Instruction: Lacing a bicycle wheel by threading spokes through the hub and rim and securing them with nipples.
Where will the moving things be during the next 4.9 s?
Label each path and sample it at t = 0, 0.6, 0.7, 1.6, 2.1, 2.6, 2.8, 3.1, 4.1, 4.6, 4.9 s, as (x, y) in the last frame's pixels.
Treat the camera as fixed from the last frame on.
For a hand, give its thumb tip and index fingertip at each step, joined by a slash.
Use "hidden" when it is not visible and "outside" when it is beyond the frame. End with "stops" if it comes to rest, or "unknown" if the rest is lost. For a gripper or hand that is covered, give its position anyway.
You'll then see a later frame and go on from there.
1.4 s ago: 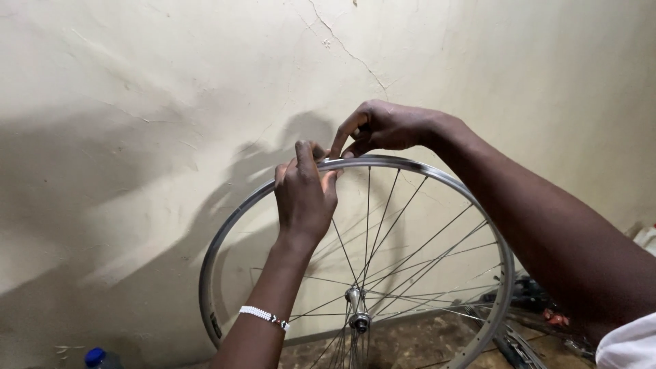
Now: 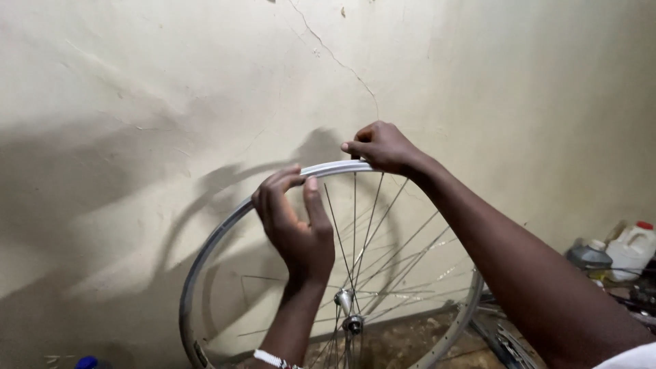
silver bicycle wheel with partly laced spokes: (338, 302) (330, 305) (329, 303) (328, 295) (331, 295) (325, 295) (326, 294) (324, 297) stops
left hand: (310, 178)/(305, 183) (345, 223)/(344, 216) (345, 225)/(345, 222) (350, 249)/(363, 255) (337, 175)/(340, 170) (333, 171)/(325, 173) (326, 176)/(327, 172) (327, 176)/(323, 177) (324, 180)/(325, 180) (327, 178)/(326, 175) (326, 180)/(335, 167)
right hand: (349, 152)/(355, 163) (328, 152)/(335, 163) (329, 152)/(336, 163) (328, 147)/(355, 153) (336, 152)/(343, 163) (325, 152)/(333, 163) (327, 151)/(334, 163) (324, 152)/(332, 164) (325, 153)/(331, 163) (327, 152)/(333, 162) (338, 151)/(343, 160)

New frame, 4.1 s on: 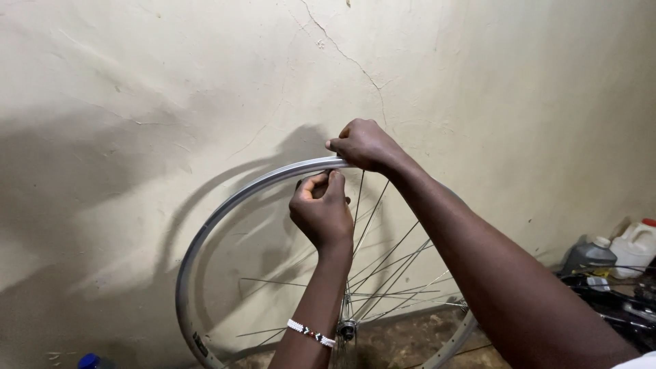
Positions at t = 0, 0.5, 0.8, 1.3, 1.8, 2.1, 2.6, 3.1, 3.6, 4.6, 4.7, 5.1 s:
silver bicycle wheel with partly laced spokes: (337, 303) (338, 302) (340, 301) (343, 296) (343, 294) (352, 292) (350, 296) (345, 298) (346, 299) (334, 306) stops
left hand: (336, 178)/(337, 179) (339, 177)/(338, 173) (338, 178)/(347, 165) (321, 172)/(309, 146) (341, 176)/(333, 154) (355, 167)/(338, 153) (350, 171)/(333, 154) (337, 169)/(321, 155) (339, 171)/(328, 156) (339, 232)/(333, 233) (338, 234)/(343, 233) (338, 234)/(343, 234)
right hand: (335, 150)/(341, 160) (337, 149)/(343, 160) (348, 148)/(353, 157) (344, 149)/(349, 158) (334, 144)/(335, 147) (356, 152)/(348, 149) (358, 159)/(348, 157) (382, 112)/(375, 116) (364, 144)/(369, 159) (347, 153)/(352, 166) (346, 153)/(350, 165) (340, 146)/(360, 164)

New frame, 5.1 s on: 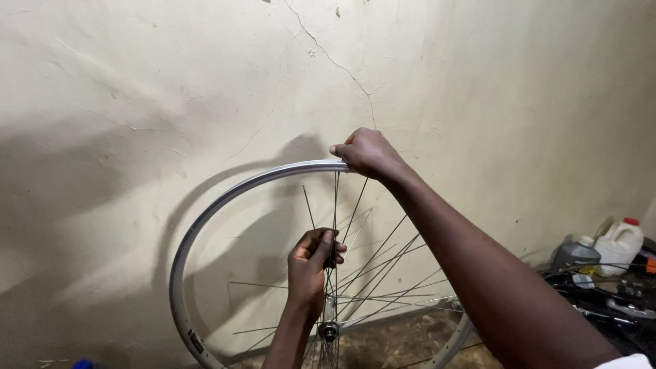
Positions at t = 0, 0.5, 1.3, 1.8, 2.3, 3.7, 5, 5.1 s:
silver bicycle wheel with partly laced spokes: (326, 305) (326, 303) (325, 301) (327, 296) (330, 292) (329, 290) (326, 297) (324, 299)
left hand: (330, 235)/(336, 234) (338, 231)/(337, 230) (331, 253)/(307, 230) (338, 257)/(335, 258) (330, 245)/(329, 240) (339, 256)/(339, 240) (342, 174)/(341, 174) (340, 174)/(336, 175)
right hand: (331, 150)/(351, 167) (338, 149)/(350, 169) (335, 149)/(346, 169) (335, 150)/(346, 169) (345, 150)/(350, 169) (351, 150)/(354, 166) (342, 150)/(348, 168) (336, 150)/(346, 165)

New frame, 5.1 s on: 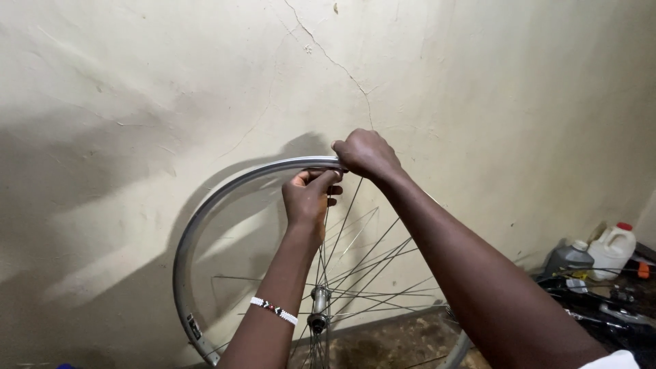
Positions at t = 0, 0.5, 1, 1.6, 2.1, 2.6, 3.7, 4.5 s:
silver bicycle wheel with partly laced spokes: (320, 302) (320, 307) (321, 307) (322, 308) (322, 309) (315, 316) (326, 308) (327, 311)
left hand: (338, 173)/(335, 175) (335, 176)/(335, 176) (338, 175)/(337, 173) (336, 176)/(331, 175) (329, 179)/(332, 180) (326, 178)/(314, 186) (346, 171)/(326, 158) (335, 173)/(324, 156)
right hand: (335, 149)/(345, 165) (335, 149)/(345, 168) (331, 147)/(344, 165) (337, 147)/(346, 168) (338, 154)/(342, 168) (325, 160)/(324, 155) (346, 164)/(335, 158) (362, 126)/(357, 144)

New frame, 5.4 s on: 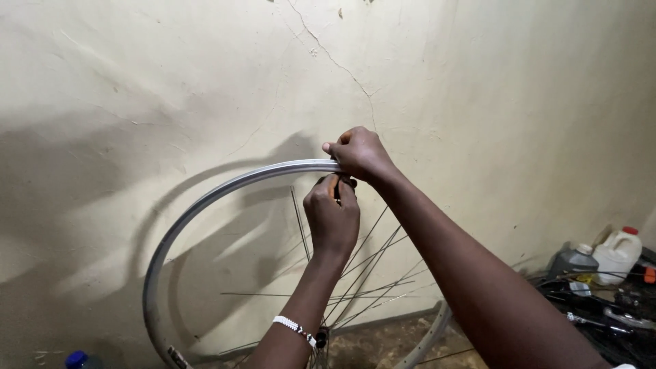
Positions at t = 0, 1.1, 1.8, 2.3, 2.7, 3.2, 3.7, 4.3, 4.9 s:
silver bicycle wheel with partly laced spokes: (310, 316) (310, 309) (306, 310) (309, 307) (308, 308) (304, 304) (297, 309) stops
left hand: (341, 183)/(351, 182) (342, 181)/(348, 181) (340, 180)/(343, 177) (336, 179)/(335, 171) (339, 176)/(326, 169) (320, 173)/(326, 167) (308, 190)/(296, 181) (322, 151)/(299, 165) (329, 160)/(290, 175)
right hand: (328, 152)/(333, 161) (331, 151)/(337, 160) (327, 150)/(332, 159) (331, 151)/(323, 145) (342, 165)/(330, 157) (338, 139)/(334, 140) (348, 137)/(348, 145) (417, 150)/(410, 155) (338, 268)/(342, 284)

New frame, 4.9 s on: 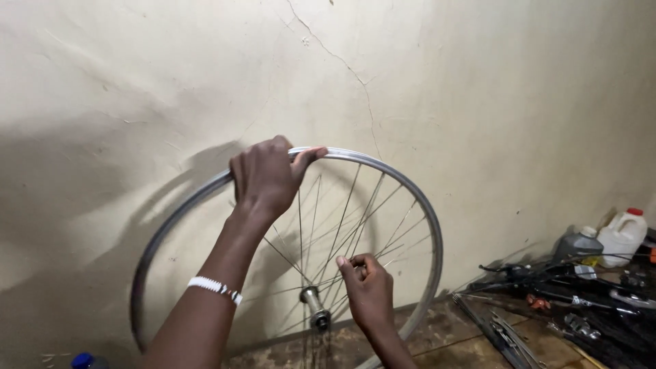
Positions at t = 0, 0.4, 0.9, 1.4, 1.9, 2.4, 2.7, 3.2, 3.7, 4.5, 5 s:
silver bicycle wheel with partly laced spokes: (301, 295) (316, 275) (308, 264) stops
left hand: (327, 149)/(288, 166) (241, 166)/(231, 180) (223, 211)/(203, 186) (340, 357)/outside outside outside outside outside outside outside outside
right hand: (341, 258)/(345, 273) (341, 265)/(340, 252) (349, 298)/(346, 308) (386, 353)/(385, 358) outside outside outside outside outside outside outside

